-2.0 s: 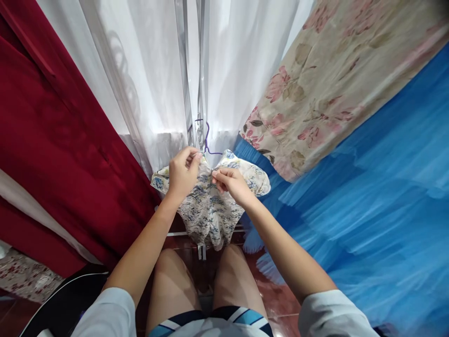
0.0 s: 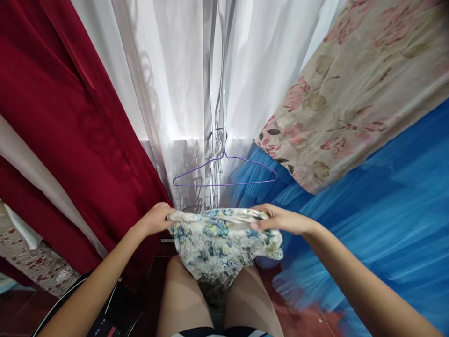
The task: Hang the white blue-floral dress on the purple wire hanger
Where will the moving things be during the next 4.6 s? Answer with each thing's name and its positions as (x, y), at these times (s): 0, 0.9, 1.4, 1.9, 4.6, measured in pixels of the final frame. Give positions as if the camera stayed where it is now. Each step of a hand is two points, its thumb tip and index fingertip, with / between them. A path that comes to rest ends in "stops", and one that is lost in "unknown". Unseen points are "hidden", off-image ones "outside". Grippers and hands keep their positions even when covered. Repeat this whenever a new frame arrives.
white blue-floral dress: (221, 243) (221, 211) (234, 220) (230, 219) (203, 234)
left hand: (179, 222)/(177, 222) (201, 177)/(192, 181) (186, 175)/(188, 173) (200, 172)/(202, 169) (192, 256)/(210, 244)
right hand: (252, 230)/(245, 228) (266, 189)/(269, 166) unknown

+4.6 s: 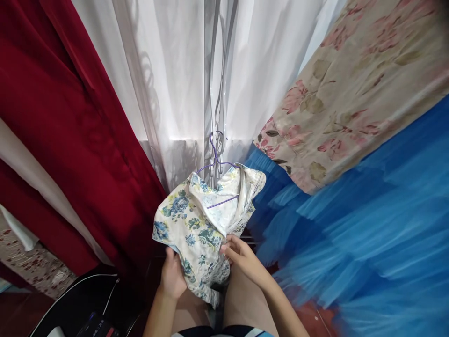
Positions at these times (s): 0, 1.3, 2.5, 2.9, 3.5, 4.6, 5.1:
white blue-floral dress: (203, 234) (209, 218) (206, 203) (222, 222) (245, 276) (217, 214) (222, 214)
left hand: (193, 257)/(210, 244) (213, 274)/(217, 277) (147, 171)/(151, 174) (188, 201)/(190, 203) (248, 245)/(255, 243) (165, 207)/(163, 206) (183, 165)/(182, 162)
right hand: (224, 246)/(223, 243) (220, 213)/(220, 223) (211, 208)/(217, 217) (230, 228)/(236, 237) (242, 262)/(238, 261) (234, 176)/(228, 170) (246, 172)/(239, 180)

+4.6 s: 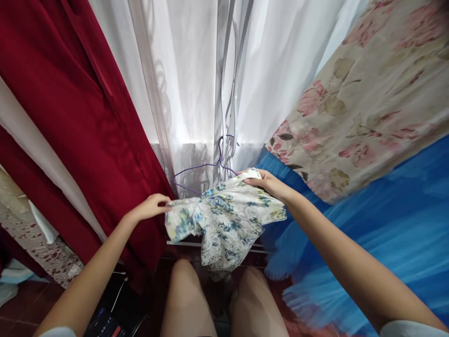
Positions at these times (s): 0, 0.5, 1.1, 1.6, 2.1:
white blue-floral dress: (226, 220) (231, 220) (223, 221) (236, 224) (192, 273)
purple wire hanger: (217, 170) (217, 170) (209, 161) (208, 157) (199, 225)
left hand: (173, 210)/(172, 208) (193, 168)/(191, 165) (192, 171)/(195, 172) (195, 174)/(199, 175) (235, 211)/(233, 209)
right hand: (245, 182)/(239, 174) (258, 178)/(250, 185) (260, 205)/(250, 194) (278, 243)/(277, 191) (271, 279)/(251, 247)

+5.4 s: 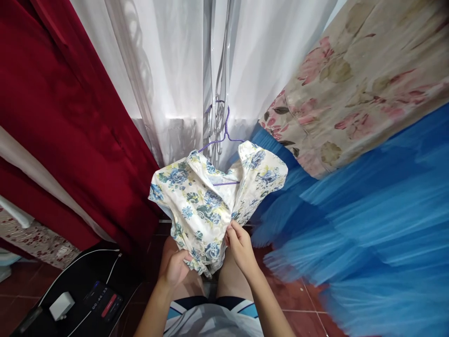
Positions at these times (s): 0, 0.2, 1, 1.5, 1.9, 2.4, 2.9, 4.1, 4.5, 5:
white blue-floral dress: (210, 204) (210, 207) (225, 198) (222, 192) (225, 190) (224, 193) stops
left hand: (191, 257)/(198, 242) (184, 246)/(186, 235) (224, 243)/(225, 244) (221, 225)/(217, 216) (223, 224)/(221, 227) (219, 226)/(216, 228) stops
right hand: (228, 227)/(228, 239) (228, 230)/(227, 239) (225, 232)/(226, 243) (223, 212)/(221, 220) (241, 213)/(244, 209) (243, 208)/(240, 210) (243, 206)/(245, 217) (247, 202)/(248, 213) (245, 206)/(248, 218) (240, 209)/(241, 217)

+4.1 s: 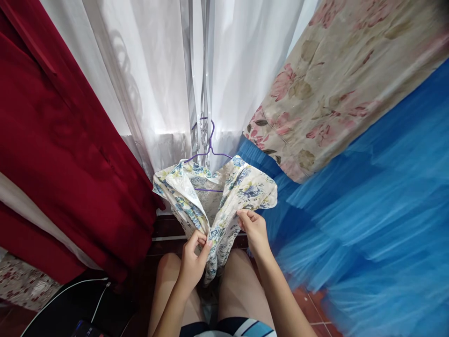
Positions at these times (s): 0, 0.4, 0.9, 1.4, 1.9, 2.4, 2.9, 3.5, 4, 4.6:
left hand: (209, 243)/(207, 247) (210, 242)/(208, 246) (211, 241)/(208, 245) (211, 239)/(208, 243) (212, 239)/(210, 242) (213, 240)/(211, 242) (215, 240)/(214, 243) (214, 244)/(216, 246) (223, 240)/(225, 241) (194, 164)/(198, 169)
right hand: (238, 211)/(240, 222) (236, 216)/(240, 228) (232, 219)/(233, 227) (241, 215)/(243, 223) (236, 218)/(237, 224) (237, 211)/(238, 219) unknown

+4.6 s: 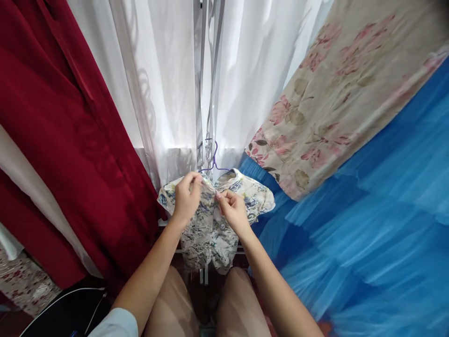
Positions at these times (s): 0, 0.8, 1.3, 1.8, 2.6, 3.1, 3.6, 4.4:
white blue-floral dress: (212, 217) (234, 224) (239, 256) (221, 278) (203, 224) (206, 231) (203, 246) (208, 232)
left hand: (199, 178)/(201, 182) (203, 209)/(204, 211) (249, 244)/(260, 241) (202, 274)/(188, 274) (153, 206)/(156, 208) (169, 225)/(171, 220) (181, 244)/(176, 246) (165, 212)/(166, 209)
right hand: (218, 193)/(221, 202) (258, 224)/(264, 235) (252, 221)/(232, 241) (249, 283)/(229, 280) (226, 197)/(227, 200) (229, 199)/(234, 205) (229, 201)/(234, 208) (232, 205)/(235, 212)

